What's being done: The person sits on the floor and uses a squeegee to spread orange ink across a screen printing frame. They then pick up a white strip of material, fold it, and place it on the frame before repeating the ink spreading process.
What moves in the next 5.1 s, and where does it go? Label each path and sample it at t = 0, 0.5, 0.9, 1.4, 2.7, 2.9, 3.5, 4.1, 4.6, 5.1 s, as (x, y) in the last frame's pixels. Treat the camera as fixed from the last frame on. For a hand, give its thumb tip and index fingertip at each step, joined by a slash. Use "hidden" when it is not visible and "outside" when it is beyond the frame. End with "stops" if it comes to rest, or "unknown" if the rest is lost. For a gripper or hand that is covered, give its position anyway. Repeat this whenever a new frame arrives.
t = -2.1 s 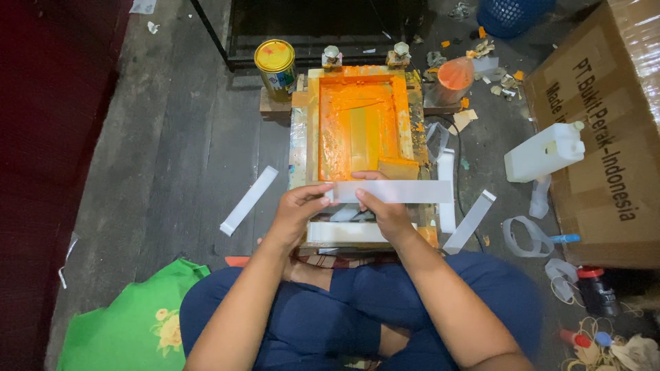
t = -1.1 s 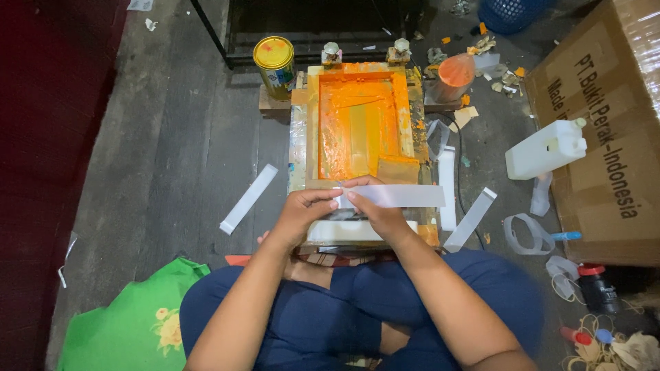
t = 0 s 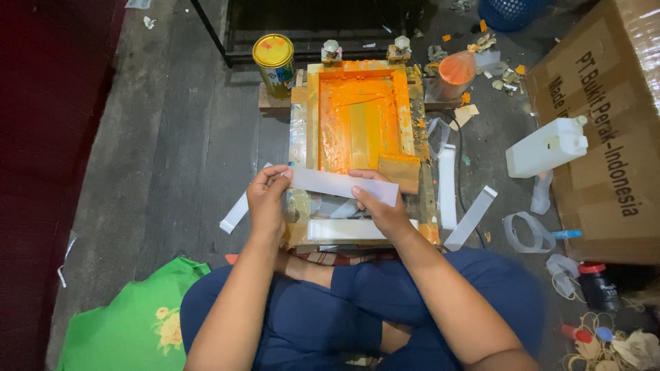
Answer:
translucent white strip: (341, 185) (324, 180) (321, 176) (323, 174) (323, 174) (323, 174) (327, 175) (338, 199) (353, 214) (359, 213)
left hand: (291, 174)/(287, 169) (273, 172)/(268, 166) (268, 169)/(262, 163) (273, 167)/(265, 162) (275, 168)/(265, 163) (275, 167)/(264, 162) (294, 181)/(295, 160) (371, 204)/(364, 177) (391, 214)/(389, 193) (365, 214)/(365, 205)
right hand: (353, 189)/(351, 173) (358, 184)/(355, 169) (367, 178)/(362, 166) (374, 174)/(371, 163) (377, 173)/(374, 163) (376, 172)/(374, 163) (380, 173)/(378, 164) (379, 195)/(389, 189) (387, 208)/(399, 204) (414, 204)/(428, 199)

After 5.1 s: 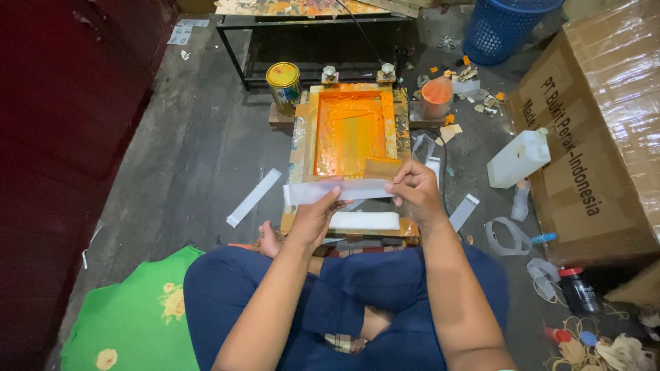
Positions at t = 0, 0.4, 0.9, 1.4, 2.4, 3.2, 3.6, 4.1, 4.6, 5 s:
translucent white strip: (339, 191) (346, 189) (327, 194) (314, 205) (263, 192) (271, 200) (272, 202) (274, 203) (269, 193) (260, 196)
left hand: (342, 189)/(344, 184) (322, 191)/(321, 181) (290, 202)/(285, 190) (265, 221)/(264, 212) (224, 214)/(229, 213) (238, 220)/(232, 214) (238, 219)/(233, 215) (243, 220)/(236, 215) (236, 205)/(223, 194) (260, 197)/(245, 178)
right hand: (385, 185)/(396, 181) (391, 182)/(402, 179) (371, 192)/(376, 187) (351, 203)/(355, 196) (268, 171)/(267, 168) (270, 173)/(268, 168) (270, 179)/(268, 169) (269, 181)/(267, 170) (261, 184)/(260, 166) (316, 206)/(310, 184)

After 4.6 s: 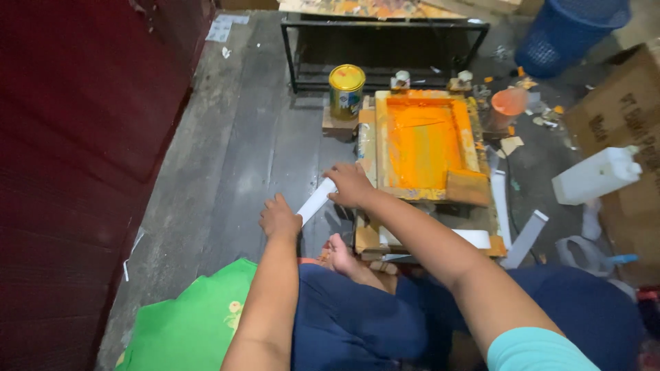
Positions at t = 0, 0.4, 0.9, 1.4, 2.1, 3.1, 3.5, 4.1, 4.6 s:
stack of white strips: (454, 238) (454, 238) (441, 247) (428, 241) stops
left hand: (295, 215)/(281, 204) (338, 210)/(321, 189) (426, 253)/(409, 211) (415, 258)/(412, 215) (415, 247)/(411, 228) stops
right hand: (328, 195)/(324, 176) (407, 223)/(402, 199) (460, 257)/(459, 222) (459, 258)/(446, 231) (456, 252)/(445, 231) (462, 251)/(450, 230) stops

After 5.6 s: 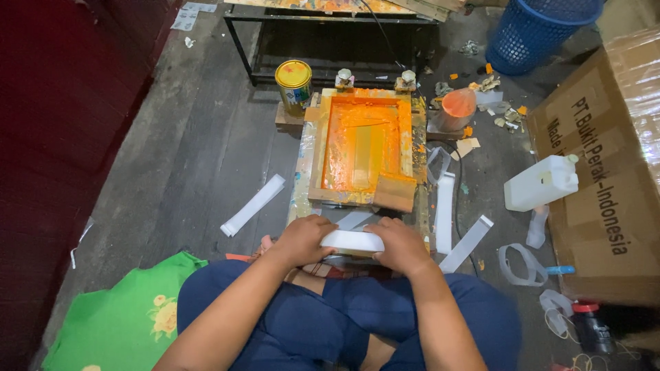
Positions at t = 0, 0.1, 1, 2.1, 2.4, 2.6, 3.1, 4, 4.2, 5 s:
translucent white strip: hidden hidden hidden hidden (354, 237) (354, 235) (355, 221) (358, 213) (358, 209) (388, 235)
left hand: (335, 251)/(337, 230) (336, 252)/(338, 229) (334, 251)/(335, 235) (335, 248)/(335, 228) (337, 246)/(336, 226) (338, 243)/(336, 224) (325, 215)/(317, 194) (319, 211)/(315, 205) (313, 208)/(310, 203) (342, 237)/(341, 224)
right hand: (378, 257)/(367, 232) (375, 255)/(365, 233) (375, 253)/(367, 235) (373, 252)/(369, 233) (375, 252)/(373, 235) (377, 251)/(374, 233) (377, 234)/(375, 215) (401, 202)/(402, 193) (416, 211)/(395, 192) (347, 233)/(346, 210)

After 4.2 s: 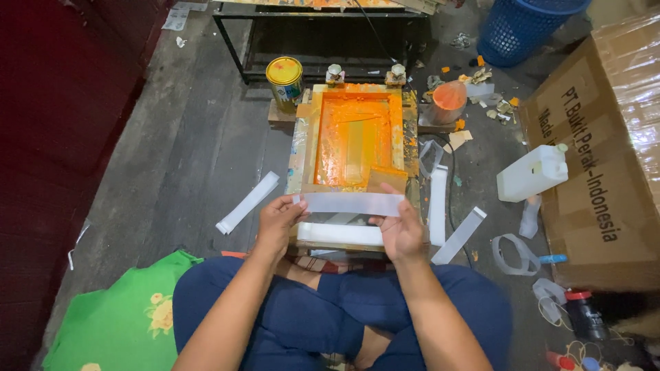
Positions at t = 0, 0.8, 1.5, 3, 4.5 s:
translucent white strip: (349, 203) (379, 228) (359, 224) (321, 199) (329, 201)
left hand: (305, 203)/(302, 198) (333, 231)/(333, 218) (309, 219)/(314, 214) (294, 198)/(299, 182) (305, 207)/(302, 198)
right hand: (405, 203)/(385, 185) (338, 226)/(337, 204) (347, 222)/(338, 213) (371, 205)/(372, 197) (377, 214)/(380, 208)

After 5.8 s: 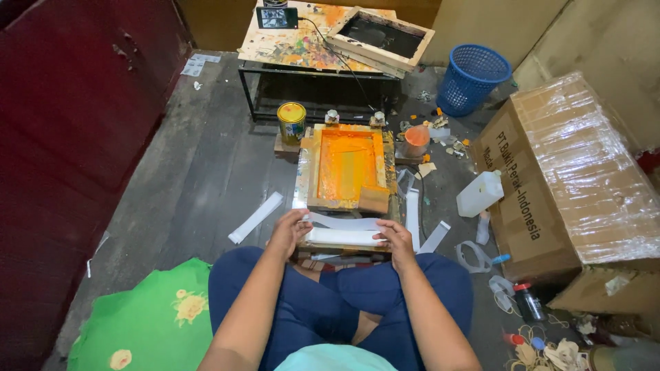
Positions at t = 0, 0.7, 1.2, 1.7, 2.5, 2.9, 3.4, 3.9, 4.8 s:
translucent white strip: (343, 223) (344, 224) (344, 216) (342, 210) (358, 220) (362, 225) (352, 218) (337, 211) (333, 209)
left hand: (302, 213)/(308, 210) (306, 224)/(303, 214) (309, 219)/(305, 208) (308, 210)/(303, 201) (325, 219)/(322, 209) (331, 224)/(327, 214) (316, 215)/(313, 206) (301, 208)/(299, 200) (310, 209)/(310, 202)
right hand: (382, 227)/(378, 221) (379, 232)/(386, 219) (376, 229)/(379, 222) (379, 209)/(380, 205) (341, 221)/(338, 224) (339, 225)/(335, 220) (354, 219)/(351, 212) (368, 212)/(366, 204) (367, 213)/(365, 206)

